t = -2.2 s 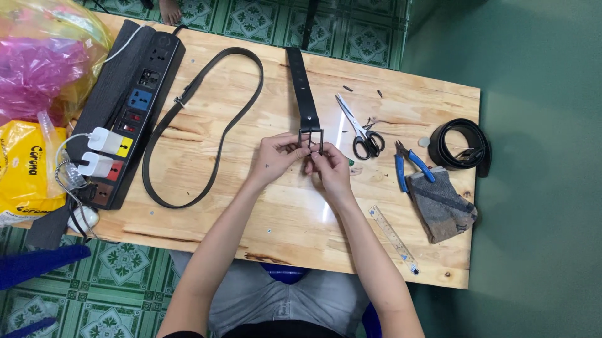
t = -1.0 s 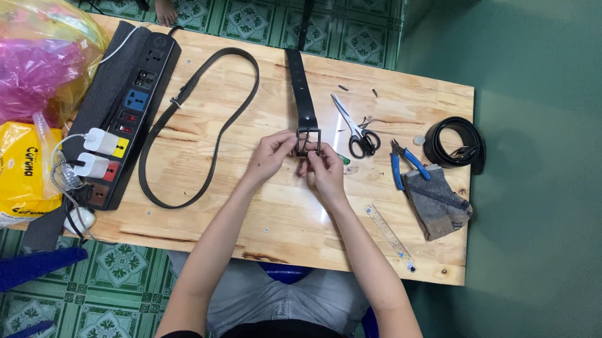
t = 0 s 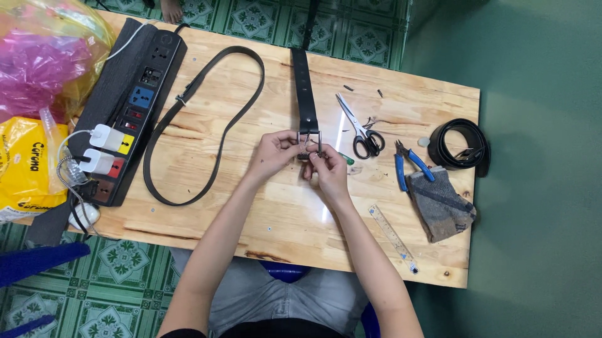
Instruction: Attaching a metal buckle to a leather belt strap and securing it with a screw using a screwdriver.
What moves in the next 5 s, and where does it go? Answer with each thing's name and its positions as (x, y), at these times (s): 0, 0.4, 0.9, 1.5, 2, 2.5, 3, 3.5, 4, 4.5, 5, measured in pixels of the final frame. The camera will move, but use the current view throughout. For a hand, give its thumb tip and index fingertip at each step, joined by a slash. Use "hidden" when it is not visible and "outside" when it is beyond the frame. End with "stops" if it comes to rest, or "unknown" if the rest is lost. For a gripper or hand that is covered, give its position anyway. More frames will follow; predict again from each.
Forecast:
black leather belt with oval holes and metal buckle: (304, 89) (303, 90) (302, 91) (301, 89) (300, 95) (290, 128) (267, 178) (221, 173) (222, 168) (215, 173) (220, 162)
left hand: (306, 147)/(307, 138) (305, 147)/(307, 139) (306, 151)/(306, 140) (309, 156)/(308, 140) (306, 161)/(305, 145) (291, 225)/(291, 210) (242, 308)/(249, 290) (142, 293)/(149, 279) (142, 318)/(146, 310) (139, 266)/(144, 260) (178, 253)/(163, 243)
right hand: (312, 154)/(308, 149) (312, 156)/(307, 150) (313, 157)/(306, 148) (326, 151)/(309, 143) (307, 158)/(307, 152) (310, 158)/(304, 156) (278, 191)/(281, 157) (280, 188)/(270, 171) (279, 187)/(269, 180) (281, 185)/(271, 176) (282, 179)/(272, 178)

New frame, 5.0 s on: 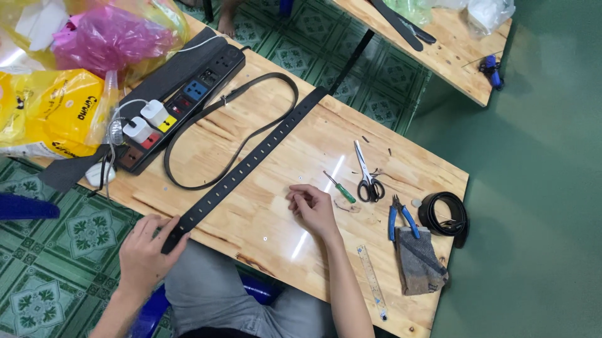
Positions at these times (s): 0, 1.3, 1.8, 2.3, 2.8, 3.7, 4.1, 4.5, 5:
black leather belt with oval holes and metal buckle: (250, 163) (285, 156) (302, 158) (282, 171) stops
black stitched leather belt with metal buckle: (443, 215) (443, 215) (443, 215) (443, 215) (443, 215) (445, 211) (463, 185) (323, 176) (315, 177)
left hand: (186, 232)/(177, 218) (290, 174)/(282, 153) (314, 163)/(303, 157) (305, 149)/(305, 125) (308, 159)/(310, 134) (313, 164)/(319, 166) (323, 169)/(322, 165) (306, 157)/(331, 172) (318, 186)/(336, 157)
right hand: (297, 195)/(289, 191) (296, 197)/(291, 197) (301, 193)/(297, 191) (297, 191)/(293, 190) (425, 218)/(445, 211) (432, 221)/(444, 225) (442, 199)/(461, 205) (318, 198)/(333, 189) (315, 199)/(337, 175)

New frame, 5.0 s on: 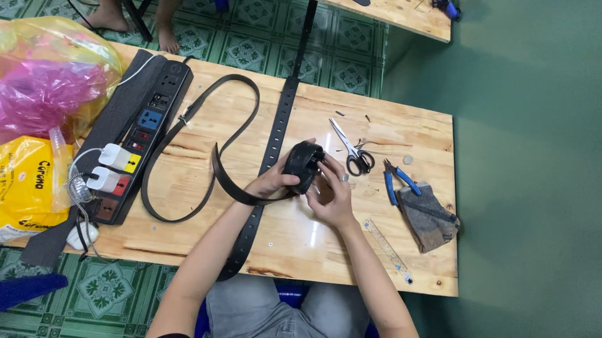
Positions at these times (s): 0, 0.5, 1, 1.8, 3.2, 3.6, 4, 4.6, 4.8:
black stitched leather belt with metal buckle: (300, 168) (314, 177) (315, 184) (242, 257) (210, 294) (229, 286) (238, 264) (266, 248) (269, 244)
left hand: (303, 179)/(313, 143) (321, 209)/(325, 142) (313, 207)/(325, 146) (214, 270)/(238, 241) unknown
right hand: (304, 192)/(319, 161) (310, 181)/(330, 165) (317, 170)/(325, 170) (341, 179)/(337, 166) (328, 187)/(340, 180) (320, 172)/(338, 171) (320, 172)/(330, 170) (314, 169)/(321, 165) (315, 172)/(322, 170)

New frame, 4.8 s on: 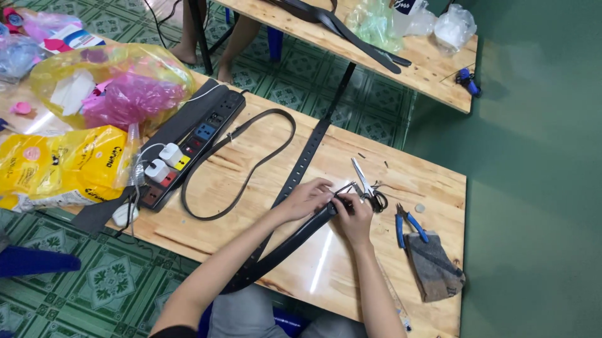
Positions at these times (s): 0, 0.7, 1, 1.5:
black stitched leather belt with metal buckle: (280, 253) (276, 252) (275, 246) (277, 238)
left hand: (329, 196)/(332, 186) (328, 187)/(329, 187) (321, 180)/(319, 181) (325, 158)/(322, 158)
right hand: (332, 196)/(339, 196) (330, 196)/(335, 193) (328, 198)/(328, 194) (331, 201)/(327, 200)

